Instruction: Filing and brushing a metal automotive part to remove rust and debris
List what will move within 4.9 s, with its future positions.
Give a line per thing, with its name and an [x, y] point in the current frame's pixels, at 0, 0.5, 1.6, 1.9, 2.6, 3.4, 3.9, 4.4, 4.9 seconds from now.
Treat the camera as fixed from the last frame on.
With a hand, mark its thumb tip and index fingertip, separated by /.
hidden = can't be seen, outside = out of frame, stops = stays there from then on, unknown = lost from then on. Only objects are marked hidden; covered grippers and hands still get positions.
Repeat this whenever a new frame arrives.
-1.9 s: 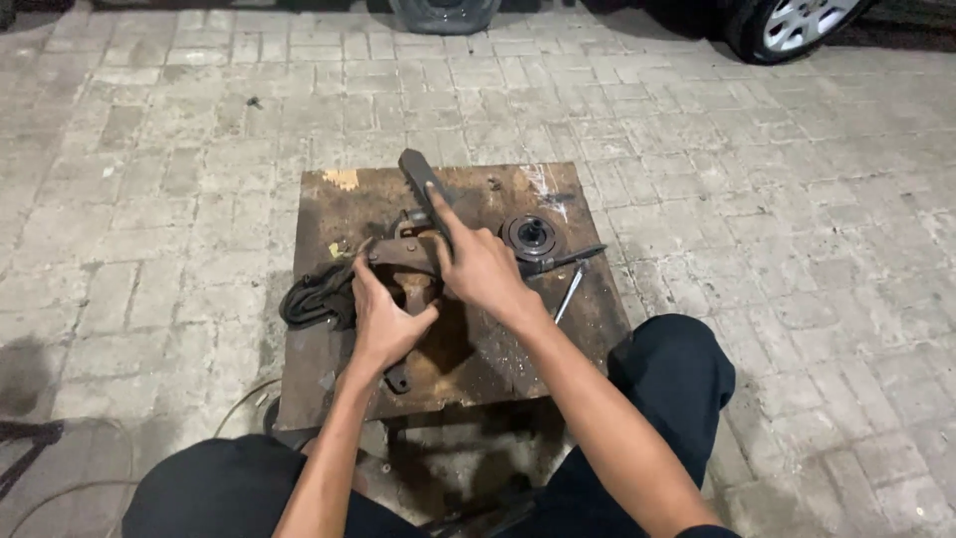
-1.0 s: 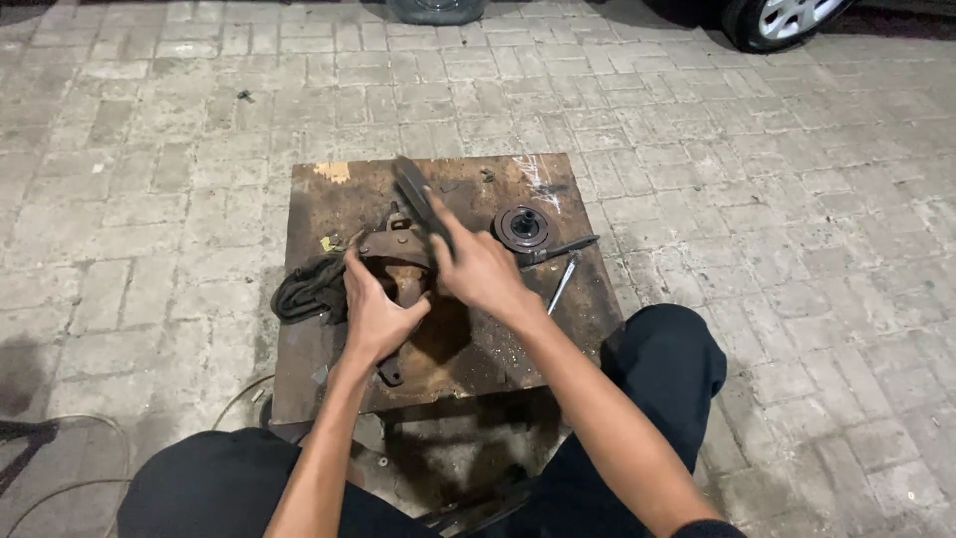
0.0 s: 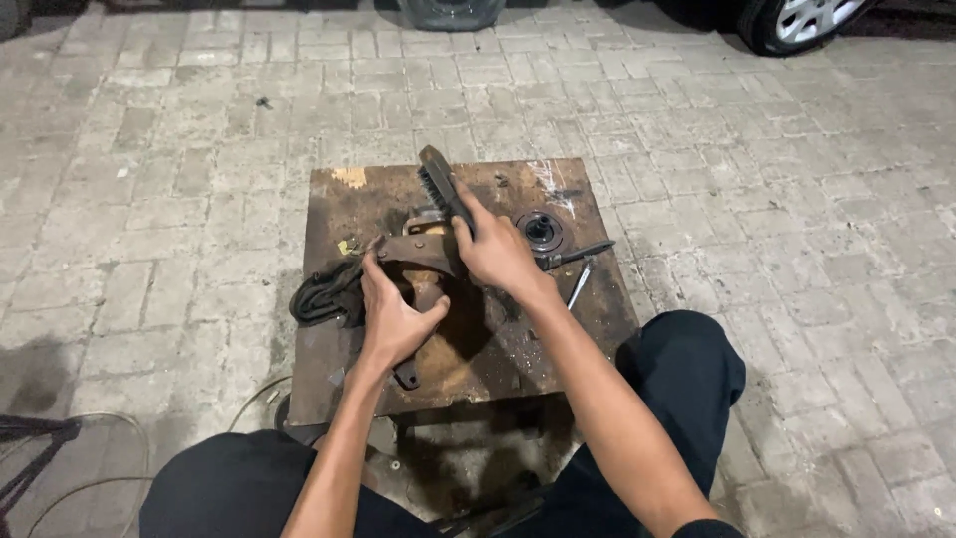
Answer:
dark-handled wire brush: [448, 193] [434, 190] [426, 187] [445, 211] [475, 184] [467, 226] [468, 229] [460, 229] [467, 234]
right hand: [462, 222]/[458, 188] [451, 222]/[435, 181] [439, 225]/[429, 181] [453, 249]/[445, 204] [465, 205]/[484, 172] [470, 280]/[470, 229] [487, 273]/[466, 226] [472, 271]/[459, 218] [481, 274]/[472, 216]

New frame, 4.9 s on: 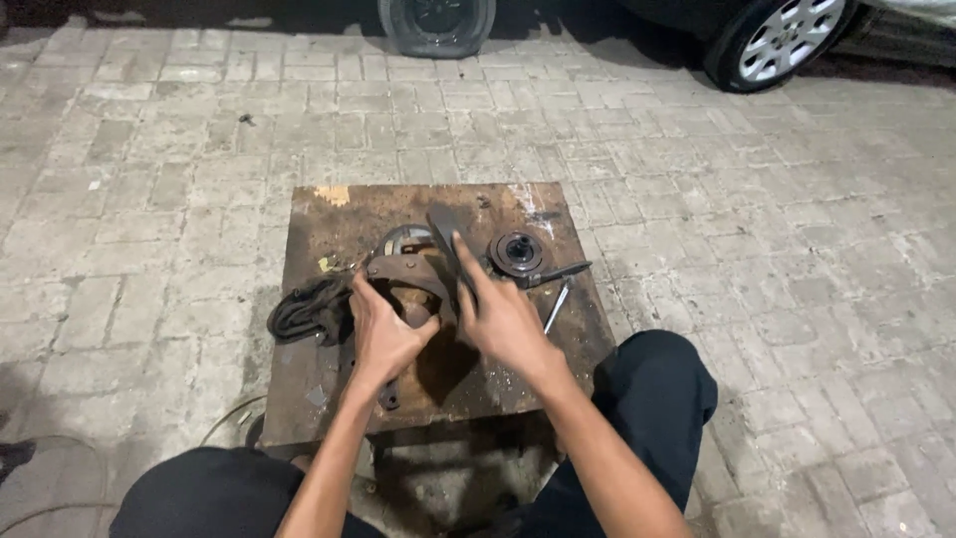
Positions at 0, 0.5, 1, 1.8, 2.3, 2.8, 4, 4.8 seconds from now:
dark-handled wire brush: [453, 251] [443, 248] [447, 243] [442, 227] [437, 226] [438, 227] [444, 246] [433, 221]
right hand: [466, 289]/[458, 234] [455, 286]/[442, 235] [455, 283]/[444, 228] [455, 263]/[445, 214] [446, 261]/[438, 212] [450, 267]/[438, 215] [451, 288]/[447, 241] [441, 263]/[434, 214]

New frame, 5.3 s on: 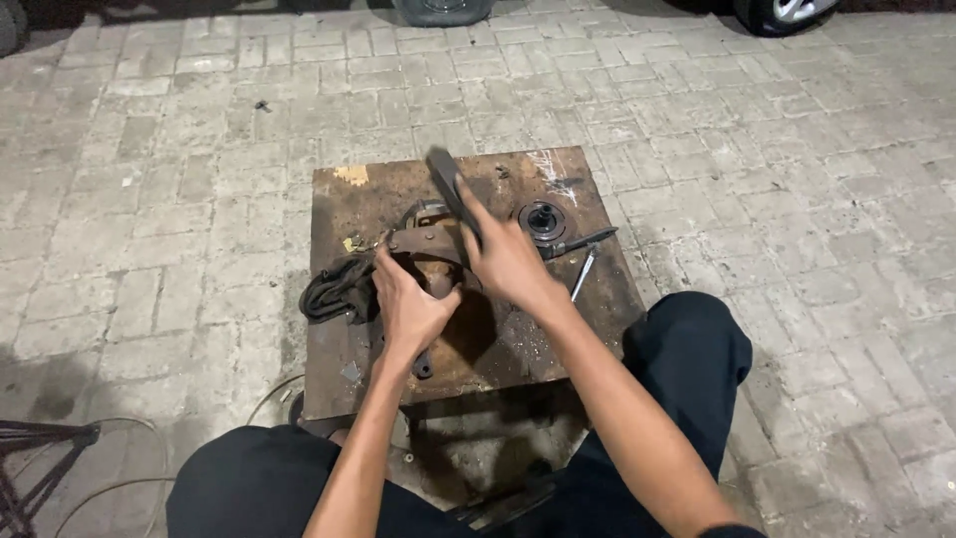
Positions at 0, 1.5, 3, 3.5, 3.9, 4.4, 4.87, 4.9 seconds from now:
dark-handled wire brush: [456, 194] [461, 208] [458, 208] [458, 213] [449, 194] [451, 198] [435, 196] [437, 200]
right hand: [468, 235]/[453, 183] [471, 244]/[462, 195] [477, 248]/[461, 197] [476, 257]/[464, 204] [466, 232]/[453, 184] [466, 231]/[456, 185] [454, 232]/[445, 189] [458, 237]/[449, 193]

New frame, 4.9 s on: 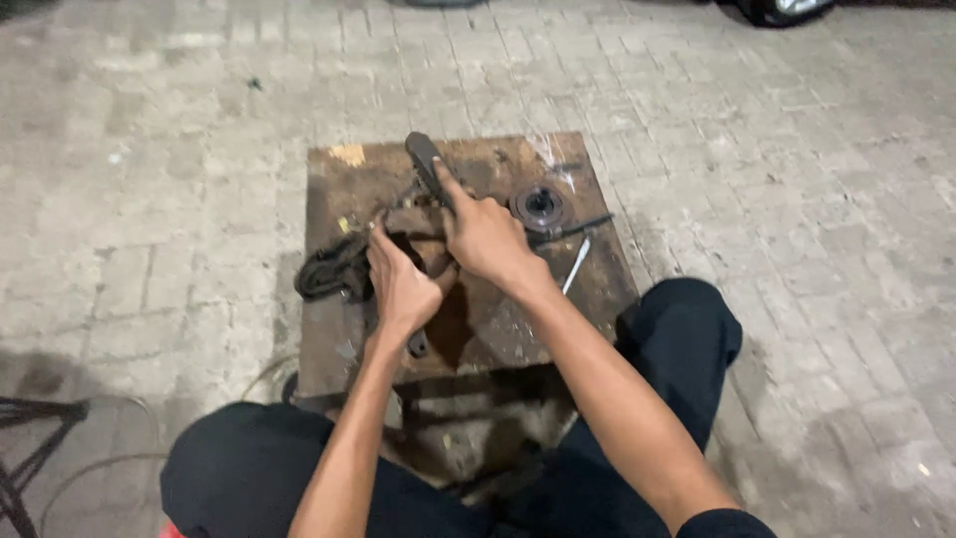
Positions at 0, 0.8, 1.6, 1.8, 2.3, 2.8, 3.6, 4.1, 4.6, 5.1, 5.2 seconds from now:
dark-handled wire brush: [433, 173] [447, 177] [458, 199] [445, 174] [447, 184] [459, 188] [467, 203] [467, 206] [463, 195] [457, 189] [468, 214]
right hand: [454, 211]/[445, 166] [458, 211]/[447, 164] [476, 239]/[460, 186] [459, 210]/[449, 162] [457, 226]/[446, 172] [465, 224]/[458, 178] [481, 246]/[471, 193] [481, 248]/[469, 195] [472, 238]/[460, 182] [465, 233]/[453, 182] [489, 259]/[474, 205]

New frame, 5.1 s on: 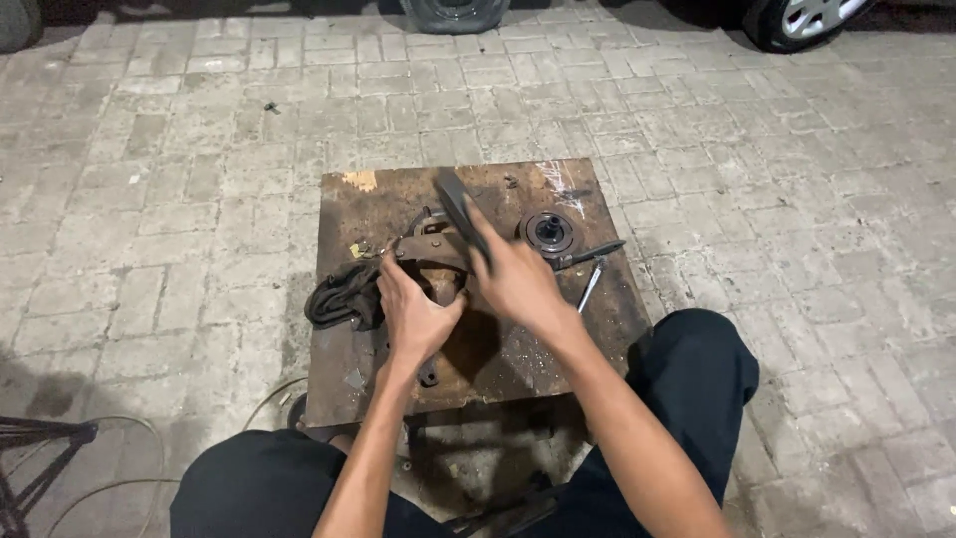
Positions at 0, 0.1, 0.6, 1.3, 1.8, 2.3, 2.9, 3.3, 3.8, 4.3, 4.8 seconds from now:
dark-handled wire brush: [465, 214] [475, 239] [477, 242] [456, 189] [443, 187] [457, 197] [440, 191] [452, 210] stops
left hand: [463, 297]/[401, 253] [465, 296]/[401, 252] [463, 297]/[399, 249] [463, 291]/[399, 244] [462, 289]/[399, 242] stops
right hand: [471, 257]/[461, 206] [495, 283]/[481, 230] [492, 286]/[481, 231] [463, 220]/[457, 179] [459, 222]/[445, 176] [462, 236]/[455, 195] [453, 222]/[445, 186] [471, 253]/[462, 203] [467, 252]/[457, 204] stops

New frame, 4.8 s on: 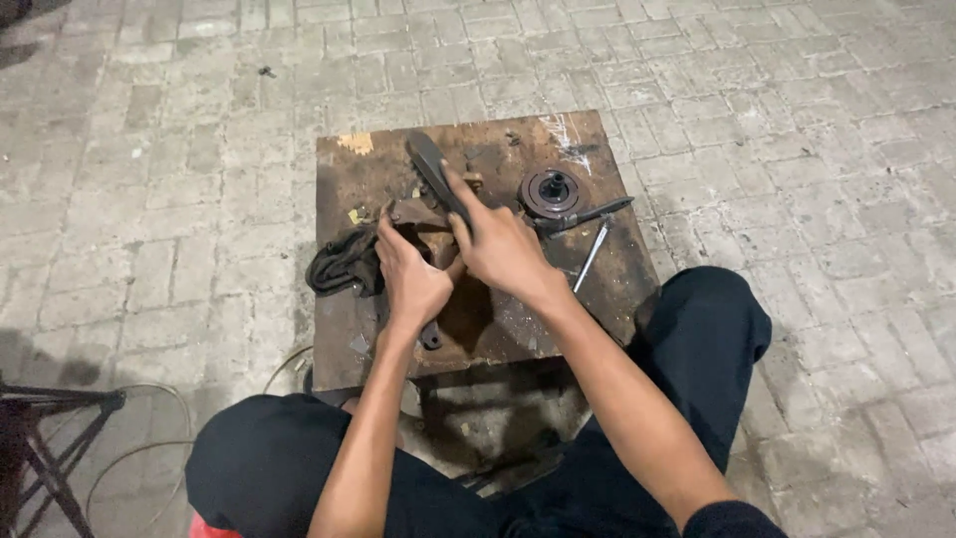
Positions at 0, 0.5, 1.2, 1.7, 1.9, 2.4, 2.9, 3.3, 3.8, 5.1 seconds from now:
dark-handled wire brush: [439, 178] [458, 189] [450, 161] [470, 179] [457, 154] [455, 158] [440, 159] [444, 168] [454, 164] [575, 156]
right hand: [458, 218]/[447, 172] [477, 234]/[462, 178] [464, 197]/[466, 142] [477, 214]/[476, 175] [469, 189]/[463, 154] [466, 187]/[459, 156] [458, 192]/[448, 147] [460, 201]/[449, 163] [459, 196]/[455, 156] [591, 147]/[558, 157]

